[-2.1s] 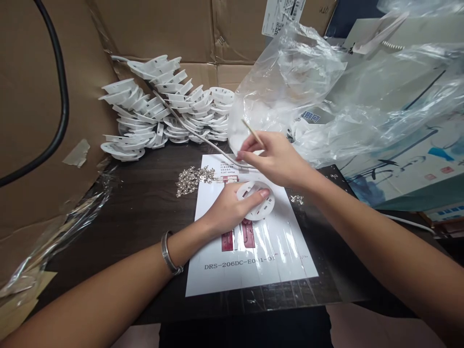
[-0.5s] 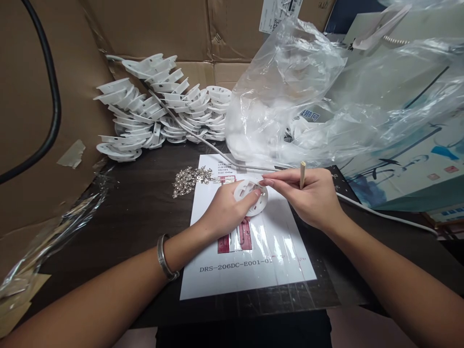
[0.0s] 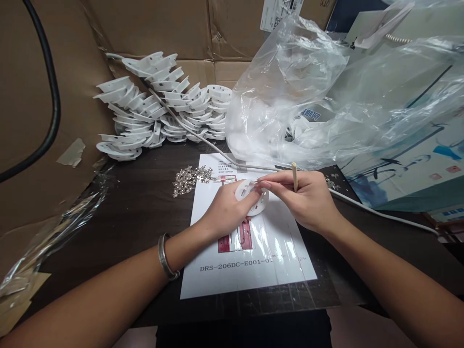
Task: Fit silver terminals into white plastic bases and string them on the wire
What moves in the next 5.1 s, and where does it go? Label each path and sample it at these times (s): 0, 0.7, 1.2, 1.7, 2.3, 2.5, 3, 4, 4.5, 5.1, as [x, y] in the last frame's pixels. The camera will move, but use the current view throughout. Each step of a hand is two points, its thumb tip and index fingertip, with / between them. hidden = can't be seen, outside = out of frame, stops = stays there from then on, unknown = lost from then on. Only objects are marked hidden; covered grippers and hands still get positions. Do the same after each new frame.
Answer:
round white plastic base: [252, 196] [250, 198] [251, 200] [252, 200] [250, 197] [249, 197] [252, 203] [254, 208] [254, 208] [253, 212]
thin wooden stick: [295, 179] [284, 184] [279, 186] [284, 179] [300, 176] [301, 174] [317, 170] [299, 174] [302, 174] [292, 176]
left hand: [265, 188]/[259, 200] [263, 192]/[253, 206] [262, 194]/[254, 208] [265, 193]/[253, 208] [262, 184]/[258, 199] [259, 178]/[258, 196] [262, 188]/[251, 209] [269, 201]/[250, 214] [268, 196]/[251, 215] [270, 202]/[258, 222]
right hand: [261, 185]/[256, 187] [264, 189]/[266, 195] [265, 190]/[266, 195] [261, 190]/[263, 191] [273, 169]/[273, 187] [281, 165]/[272, 186] [304, 151]/[281, 175] [277, 166]/[275, 185] [280, 164]/[277, 185] [275, 168]/[272, 188]

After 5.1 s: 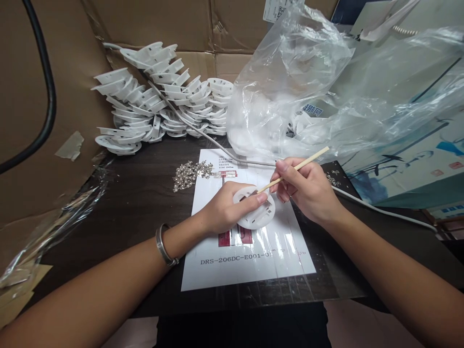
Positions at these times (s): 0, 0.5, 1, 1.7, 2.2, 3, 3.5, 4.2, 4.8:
round white plastic base: [254, 207] [254, 206] [254, 203] [254, 201] [253, 197] stops
thin wooden stick: [294, 170] [295, 168] [292, 169] [294, 168] [306, 167] [299, 165] [299, 165] [297, 167] [296, 173]
left hand: [271, 197]/[259, 216] [267, 188]/[256, 215] [263, 177]/[250, 206] [267, 184]/[251, 205] [260, 174]/[250, 203] [261, 181]/[254, 198] [263, 183]/[256, 199] [261, 183]/[248, 200] [260, 182]/[248, 199]
right hand: [277, 162]/[273, 182] [274, 164]/[272, 182] [273, 162]/[271, 181] [272, 163]/[272, 181] [281, 160]/[278, 179] [265, 174]/[266, 177] [266, 174]/[267, 179] [262, 176]/[259, 183] [260, 179]/[257, 183]

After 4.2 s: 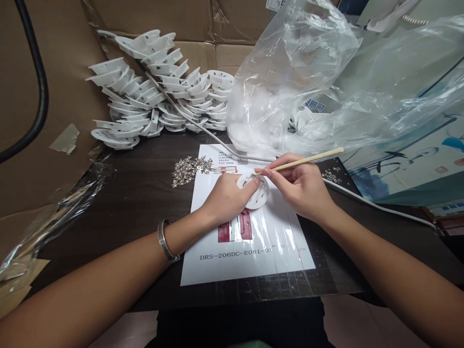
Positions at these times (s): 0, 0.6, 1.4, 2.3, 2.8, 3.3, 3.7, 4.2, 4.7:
thin wooden stick: [299, 162] [297, 168] [298, 169] [295, 169] [298, 168] [310, 160] [310, 160] [310, 158] [308, 157]
left hand: [261, 179]/[248, 196] [260, 178]/[248, 195] [263, 176]/[255, 194] [261, 177]/[247, 196] [261, 177]/[252, 195] [260, 173]/[255, 191] [261, 177]/[254, 187] stops
right hand: [262, 172]/[259, 179] [261, 175]/[258, 179] [263, 174]/[257, 174] [262, 173]/[257, 175] [262, 175]/[258, 173] [270, 168]/[264, 173] [271, 169]/[265, 174] [271, 168]/[268, 178] [271, 166]/[269, 181]

